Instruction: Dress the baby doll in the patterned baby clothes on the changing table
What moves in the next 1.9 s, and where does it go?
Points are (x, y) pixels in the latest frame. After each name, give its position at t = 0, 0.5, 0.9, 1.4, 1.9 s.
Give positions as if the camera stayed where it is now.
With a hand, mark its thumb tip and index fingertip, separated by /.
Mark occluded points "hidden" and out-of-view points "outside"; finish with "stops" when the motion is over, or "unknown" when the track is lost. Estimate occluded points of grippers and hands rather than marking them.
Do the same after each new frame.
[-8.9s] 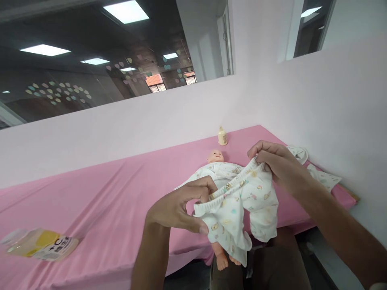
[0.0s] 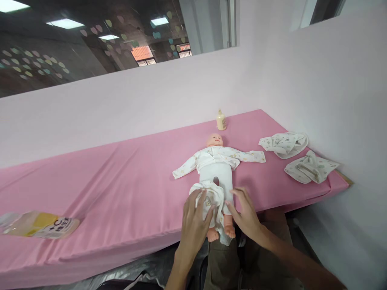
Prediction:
white patterned baby pants: (210, 203) (209, 213) (215, 224) (212, 213) (218, 204)
left hand: (210, 208)/(206, 191) (214, 195)/(211, 198) (206, 191)/(203, 189) (204, 194)/(200, 188) (200, 176)/(193, 175)
right hand: (230, 203)/(229, 194) (222, 232)/(223, 231) (237, 262)/(235, 265) (244, 223)/(233, 218) (265, 221)/(258, 214)

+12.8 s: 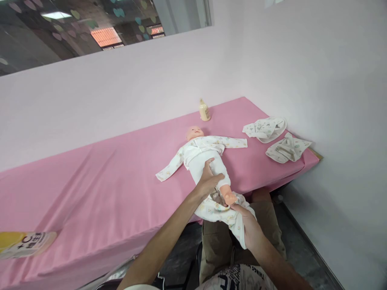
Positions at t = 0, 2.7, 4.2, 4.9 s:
white patterned baby pants: (225, 213) (238, 196) (223, 196) (223, 197)
left hand: (223, 176)/(214, 159) (225, 186)/(228, 187) (207, 204)/(206, 188) (209, 188)/(208, 193)
right hand: (230, 204)/(228, 199) (239, 207)/(237, 192) (246, 189)/(241, 180) (214, 183)/(218, 187)

